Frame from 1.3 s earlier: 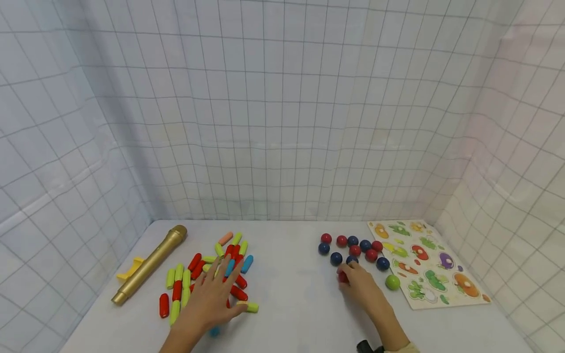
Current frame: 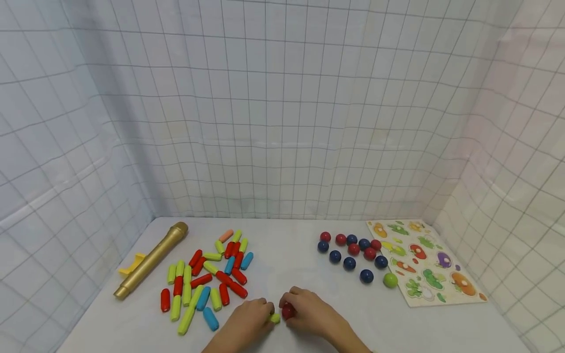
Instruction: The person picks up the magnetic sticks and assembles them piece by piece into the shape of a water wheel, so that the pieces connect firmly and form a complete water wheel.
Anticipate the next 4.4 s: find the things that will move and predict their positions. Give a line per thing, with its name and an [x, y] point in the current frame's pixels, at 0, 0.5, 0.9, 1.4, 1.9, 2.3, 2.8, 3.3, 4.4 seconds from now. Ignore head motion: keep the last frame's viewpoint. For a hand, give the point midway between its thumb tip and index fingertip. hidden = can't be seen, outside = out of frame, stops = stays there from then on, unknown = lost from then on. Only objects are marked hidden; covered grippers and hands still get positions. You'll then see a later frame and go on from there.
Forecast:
lime green magnetic stick: [274, 318] [279, 323] [284, 326] [284, 326] [286, 327] [284, 332] [284, 336] [298, 330] [301, 331]
red magnetic stick: [238, 289] [240, 291] [240, 293] [244, 291] [268, 305] [274, 314] [278, 317] [280, 320] [282, 334]
light blue magnetic stick: [211, 319] [211, 319] [211, 319] [211, 319] [211, 319] [211, 319] [211, 319] [214, 319] [267, 313]
left hand: [263, 323] [245, 301] [234, 296] [234, 292] [256, 308] [263, 319] [266, 322] [210, 317] [258, 319]

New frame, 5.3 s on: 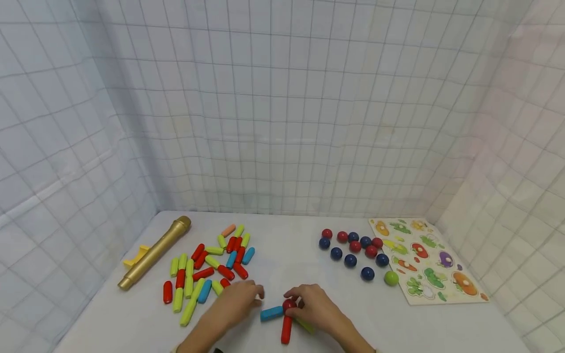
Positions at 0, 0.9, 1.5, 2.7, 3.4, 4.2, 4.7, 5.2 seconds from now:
lime green magnetic stick: [305, 325] [302, 312] [299, 304] hidden hidden [296, 297] [293, 290] [289, 284]
red magnetic stick: [286, 329] [297, 319] [295, 326] hidden hidden hidden hidden hidden
light blue magnetic stick: [272, 313] [279, 308] [276, 321] [286, 327] [287, 325] [288, 326] [288, 329] [299, 324]
red magnetic stick: [226, 273] [237, 283] [267, 300] [269, 317] [271, 312] [271, 315] [270, 321] [280, 324]
lime green magnetic stick: [218, 288] [218, 288] [218, 288] [218, 288] [216, 291] [268, 297] [271, 306] [274, 308]
left hand: [251, 302] [230, 288] [258, 304] [259, 309] [209, 291] [257, 301] [261, 309] [263, 313]

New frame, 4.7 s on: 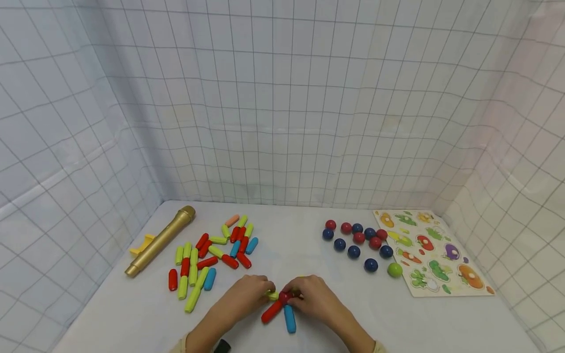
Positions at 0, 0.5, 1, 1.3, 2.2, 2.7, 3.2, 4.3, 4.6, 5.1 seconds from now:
lime green magnetic stick: [295, 281] [291, 275] stops
light blue magnetic stick: [290, 319] [300, 314] hidden hidden hidden hidden [303, 307] [299, 305] [300, 304] [294, 308]
red magnetic stick: [272, 311] [282, 313] [286, 313] [285, 313] [286, 312] [285, 313] [284, 311] [280, 311] [281, 311] [274, 313]
red magnetic stick: [244, 260] [244, 260] [246, 263] [247, 261] [275, 282] [277, 286] [281, 286] hidden hidden hidden
dark blue magnetic ball: [371, 265] [371, 265] [371, 265] [371, 265] [371, 265] [371, 265] [371, 265] [339, 272] [324, 277] [316, 285]
left hand: [263, 298] [266, 303] [239, 266] [238, 263] [265, 284] [267, 287] [281, 287] [280, 292] stops
right hand: [276, 297] [276, 297] [279, 294] [278, 294] [278, 295] [277, 294] [278, 292] [326, 276] [312, 280] [304, 288]

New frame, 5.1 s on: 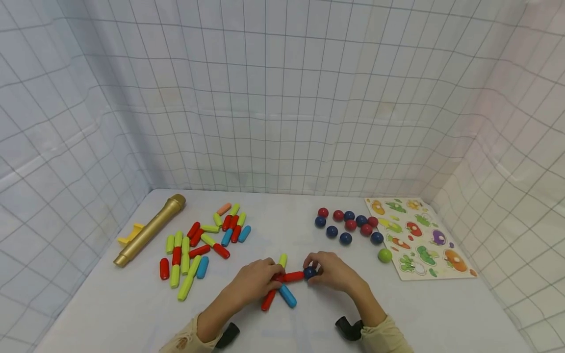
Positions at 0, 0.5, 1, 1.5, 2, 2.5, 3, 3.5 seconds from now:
lime green magnetic stick: [282, 262] [288, 266] [288, 268] [290, 270] [290, 271] [290, 272] stops
red magnetic stick: [294, 277] [288, 286] [288, 286] [287, 289] [284, 288] [284, 289] stops
light blue magnetic stick: [288, 295] [272, 297] [272, 297] [269, 298] [266, 296] [265, 296] [263, 299] [261, 300]
dark blue magnetic ball: [310, 273] [304, 293] [304, 295] [301, 300] [298, 301] [297, 303] [295, 305] [293, 308]
dark blue magnetic ball: [345, 238] [345, 238] [345, 232] [347, 233] [319, 254] [304, 267] [304, 270] hidden
dark blue magnetic ball: [332, 231] [332, 231] [332, 231] [332, 231] [332, 231] [332, 231] [332, 231] [260, 239]
right hand: [297, 275] [299, 273] [333, 236] [335, 233] [311, 251] [298, 266] [273, 238] [256, 238]

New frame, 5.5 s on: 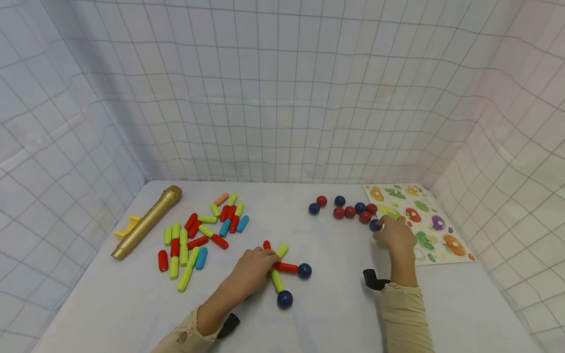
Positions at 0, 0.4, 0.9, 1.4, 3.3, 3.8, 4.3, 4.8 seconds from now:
lime green magnetic stick: [277, 281] [276, 283] [275, 286] [274, 288] [269, 292] hidden hidden hidden
light blue magnetic stick: hidden hidden hidden hidden [257, 251] [265, 251] [267, 251] [274, 252]
red magnetic stick: [267, 246] [269, 248] [274, 250] [275, 251] [279, 252] [284, 255] [286, 257] [290, 261]
lime green magnetic stick: [282, 251] [283, 254] [286, 258] [288, 259] [289, 265] [291, 272] [291, 273] [290, 280]
red magnetic stick: [287, 268] [287, 271] [288, 275] [287, 278] [284, 282] [281, 288] [281, 289] [274, 293]
dark blue magnetic ball: hidden hidden hidden hidden [234, 276] [237, 269] [238, 268] [242, 256]
dark blue magnetic ball: [284, 299] [283, 302] [278, 306] [276, 308] [264, 309] [255, 308] [254, 308] hidden
dark blue magnetic ball: [305, 271] [305, 276] [305, 283] [304, 287] [297, 295] [289, 305] [288, 307] [274, 311]
lime green magnetic ball: hidden hidden [315, 243] [299, 249] [304, 260] [307, 273] [308, 275] [305, 287]
dark blue magnetic ball: [375, 226] [375, 226] [375, 226] [375, 226] hidden [367, 224] [307, 237] [302, 252]
left hand: [267, 266] [267, 268] [268, 270] [269, 272] [272, 268] [272, 271] [273, 272] [274, 276]

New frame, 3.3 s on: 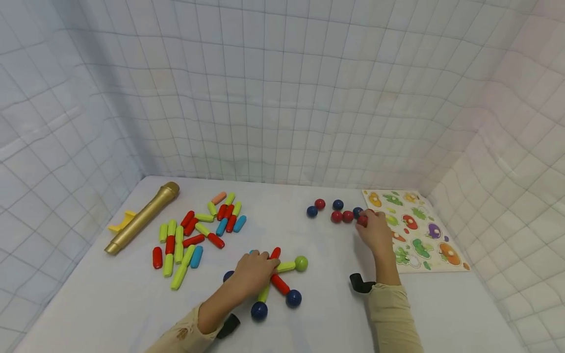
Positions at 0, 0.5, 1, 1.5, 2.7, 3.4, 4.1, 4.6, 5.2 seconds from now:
lime green magnetic stick: [264, 293] hidden hidden hidden hidden hidden [252, 285] [252, 284] [262, 286]
light blue magnetic stick: [253, 252] [261, 252] [263, 252] [270, 254] [275, 253] stops
red magnetic stick: [275, 254] [281, 257] [282, 258] [286, 263] [284, 266] [285, 266] [285, 266] hidden hidden
lime green magnetic stick: [285, 267] [287, 274] [287, 275] [286, 282] [285, 285] [286, 285] [284, 284] [278, 278] hidden
red magnetic stick: [280, 284] [276, 290] [276, 291] [269, 295] [267, 295] [267, 294] [267, 292] [267, 292] [278, 291]
dark blue magnetic ball: [229, 277] [232, 269] [233, 268] [238, 256] [238, 255] [238, 255] hidden hidden [242, 261]
dark blue magnetic ball: [259, 311] [249, 310] [249, 310] hidden hidden hidden [236, 295] [235, 296] [248, 301]
dark blue magnetic ball: [293, 298] [284, 309] [283, 310] [269, 313] [266, 314] [265, 315] [265, 314] [265, 315] [282, 312]
lime green magnetic ball: [301, 263] [304, 276] [304, 278] [301, 290] [299, 294] [300, 294] [299, 294] [298, 298] [312, 276]
dark blue magnetic ball: hidden [365, 228] [304, 240] [299, 255] [300, 260] [300, 260] [300, 260] [301, 255] [302, 252]
dark blue magnetic ball: [312, 212] [312, 212] [312, 212] [312, 212] [309, 211] [281, 236] [277, 240] stops
left hand: [268, 270] [267, 273] [269, 274] [269, 277] [270, 271] [270, 272] [249, 258] [240, 257] [231, 226]
right hand: [346, 219] [352, 229] [294, 238] [288, 252] [299, 213] [272, 235] [267, 239] [260, 277] [261, 275]

